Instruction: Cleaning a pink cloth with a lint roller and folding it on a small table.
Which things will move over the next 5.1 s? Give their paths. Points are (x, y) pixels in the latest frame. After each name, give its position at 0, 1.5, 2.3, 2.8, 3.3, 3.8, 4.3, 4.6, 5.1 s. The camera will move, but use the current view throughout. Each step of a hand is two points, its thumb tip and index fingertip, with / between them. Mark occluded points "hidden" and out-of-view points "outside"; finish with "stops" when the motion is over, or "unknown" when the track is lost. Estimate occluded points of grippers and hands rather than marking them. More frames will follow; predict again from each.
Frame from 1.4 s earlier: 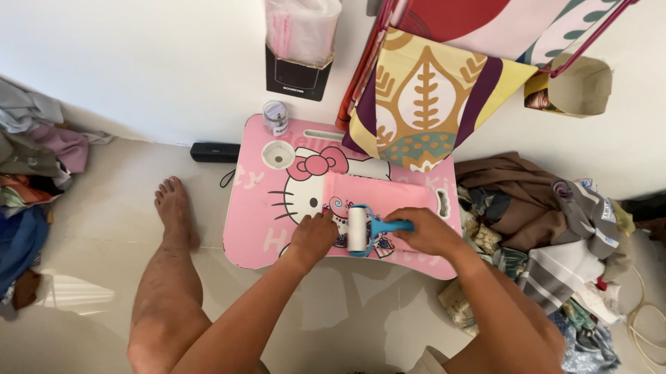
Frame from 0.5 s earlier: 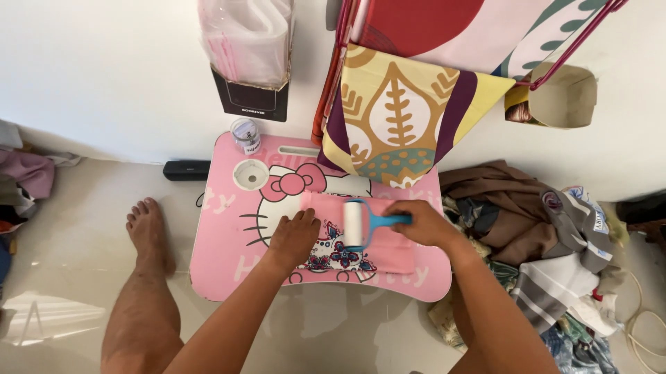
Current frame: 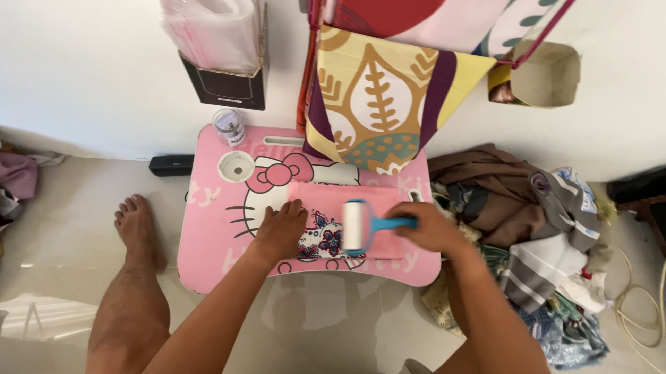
blue lint roller: (367, 225) (551, 94) (542, 110) stops
pink floral cloth: (343, 221) (343, 221) (343, 221) (345, 232) (347, 227) (343, 196) (337, 215) (335, 219) (332, 222)
left hand: (291, 247)/(300, 217) (283, 227)/(287, 215) (298, 201)/(303, 183) (300, 200)/(299, 190) (300, 196)/(302, 190) (288, 210)/(292, 207) (278, 248)/(283, 239) (285, 262)/(290, 249) (294, 289)/(292, 251)
right hand: (397, 234)/(388, 220) (547, 136)/(565, 121) (385, 200)/(380, 185) (378, 208)/(382, 199) (390, 207)/(391, 198) (397, 218)/(399, 214) (392, 259)/(391, 247) (385, 259)/(382, 247) (381, 282)/(396, 247)

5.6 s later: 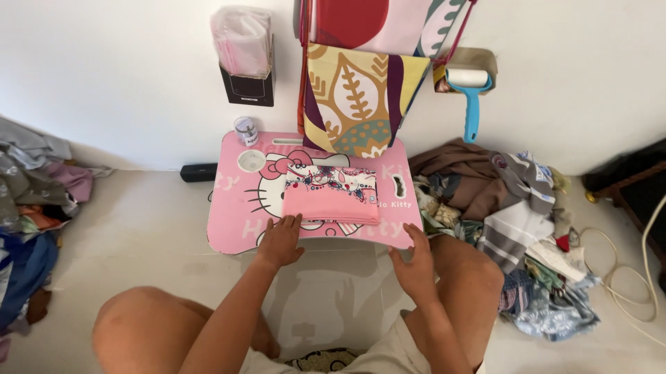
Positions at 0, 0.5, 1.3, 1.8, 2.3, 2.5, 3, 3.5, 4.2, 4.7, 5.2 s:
blue lint roller: (470, 89) (470, 89) (477, 94) (342, 170) (344, 192) (368, 193) (313, 207) (377, 208) (338, 187) (337, 184) (374, 182)
left hand: (301, 250)/(297, 216) (304, 242)/(299, 221) (277, 224)/(275, 218) (280, 212)/(287, 201) (278, 224)/(286, 203) (279, 228)/(285, 202) (281, 226)/(283, 201) (282, 227)/(283, 200) (280, 230)/(279, 200) (289, 212)/(288, 196) (291, 209)/(290, 201)
right hand: (390, 246)/(405, 224) (413, 255)/(425, 226) (476, 121)/(487, 107) (365, 179)/(357, 165) (364, 195)/(353, 191) (388, 195)/(379, 190) (333, 212)/(323, 206) (397, 208)/(386, 204) (358, 190)/(347, 184) (357, 186)/(345, 180) (394, 187)/(384, 179)

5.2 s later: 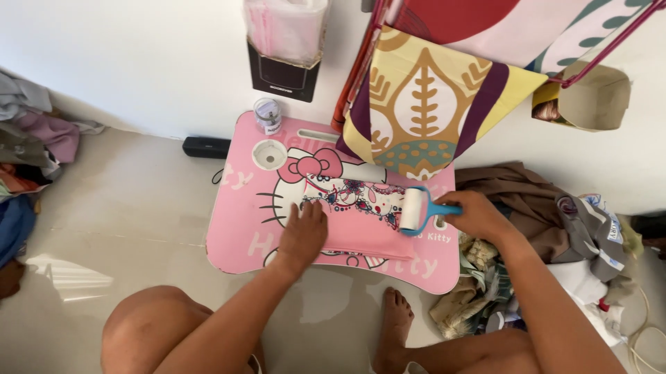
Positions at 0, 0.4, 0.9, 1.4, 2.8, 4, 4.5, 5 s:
blue lint roller: (424, 210) (351, 224) (321, 185) (351, 192) (434, 225) (440, 229) (419, 227) (403, 200)
left hand: (317, 227)/(317, 216) (333, 263)/(325, 248) (331, 272)/(330, 248) (323, 227)/(317, 220) (300, 233)/(310, 211) (314, 236)/(324, 209) (401, 283)/(414, 255) (393, 307)/(410, 259)
right hand: (448, 219)/(435, 206) (364, 244)/(359, 226) (328, 204)/(328, 191) (374, 196)/(365, 185) (456, 235)/(449, 223) (464, 239)/(457, 225) (427, 243)/(426, 230) (411, 218)/(412, 206)

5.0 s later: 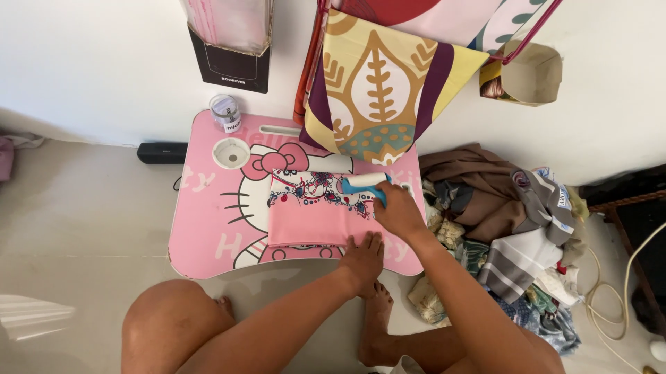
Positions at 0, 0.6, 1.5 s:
blue lint roller: (367, 185) (370, 195) (372, 224)
left hand: (365, 291)/(379, 243) (366, 283)/(382, 245) (271, 244)/(270, 236)
right hand: (376, 201)/(376, 190) (381, 211)/(379, 200) (396, 227)/(385, 217)

